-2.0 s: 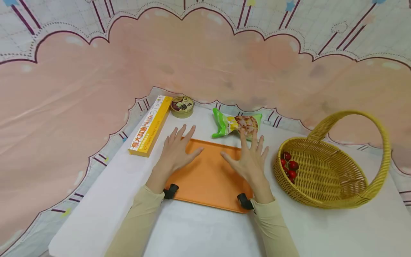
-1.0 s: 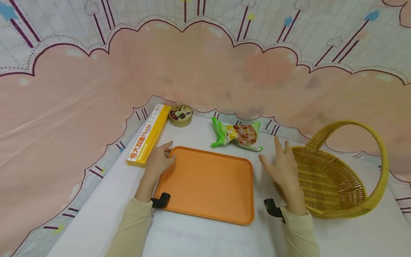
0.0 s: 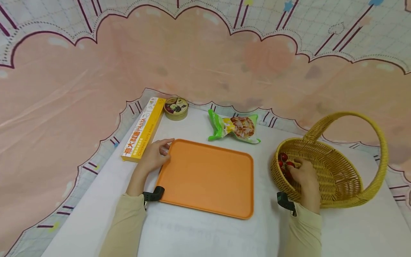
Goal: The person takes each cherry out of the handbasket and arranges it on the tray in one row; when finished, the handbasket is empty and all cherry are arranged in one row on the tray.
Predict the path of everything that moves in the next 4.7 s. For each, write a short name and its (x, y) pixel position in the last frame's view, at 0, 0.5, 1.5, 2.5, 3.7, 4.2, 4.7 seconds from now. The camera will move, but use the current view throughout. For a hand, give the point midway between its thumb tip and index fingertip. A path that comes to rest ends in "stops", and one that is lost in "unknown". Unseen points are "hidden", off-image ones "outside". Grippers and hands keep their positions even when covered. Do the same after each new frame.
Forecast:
dark red cherry: (290, 166) (291, 164) (263, 141) (182, 153) stops
right hand: (288, 163) (287, 164) (256, 140) (178, 154) (206, 141) (270, 133) (281, 147)

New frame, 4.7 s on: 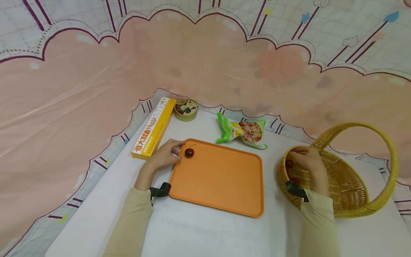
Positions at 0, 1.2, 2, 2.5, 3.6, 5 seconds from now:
red cherry: (290, 163) (289, 163) (297, 160) (304, 159) (201, 153) (199, 154)
right hand: (289, 152) (283, 161) (290, 155) (296, 152) (198, 151) (284, 145)

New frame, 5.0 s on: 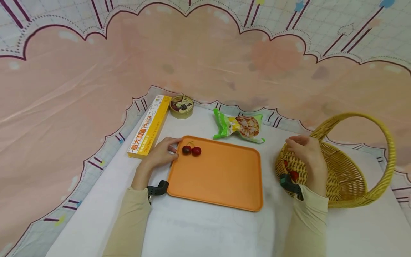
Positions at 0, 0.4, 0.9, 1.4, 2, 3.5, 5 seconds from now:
red cherry: (293, 175) (293, 175) (293, 175) (293, 172) (298, 152) (207, 152) (207, 153)
right hand: (281, 139) (290, 161) (287, 170) (286, 171) (292, 150) (203, 148) (286, 136)

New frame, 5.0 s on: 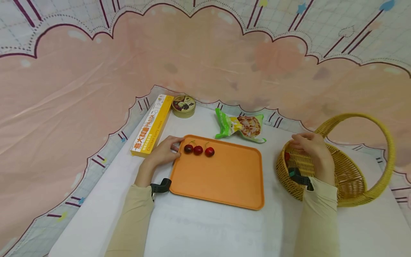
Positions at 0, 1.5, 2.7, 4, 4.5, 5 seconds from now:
red cherry: (287, 156) hidden (218, 151) stops
red cherry: (286, 163) (286, 163) (286, 163) hidden hidden (295, 150)

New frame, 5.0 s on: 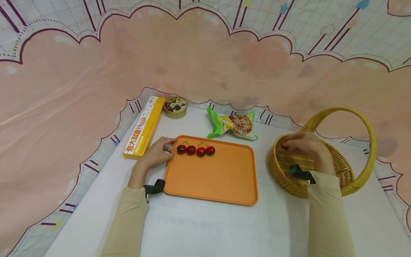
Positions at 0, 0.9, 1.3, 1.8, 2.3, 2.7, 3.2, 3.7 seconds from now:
red cherry: (285, 146) (224, 150) (220, 153) stops
red cherry: hidden hidden hidden hidden hidden hidden (271, 149) (232, 152)
right hand: (278, 142) (220, 150) (217, 151) (250, 141) (278, 158) (274, 162) (265, 141) (225, 153)

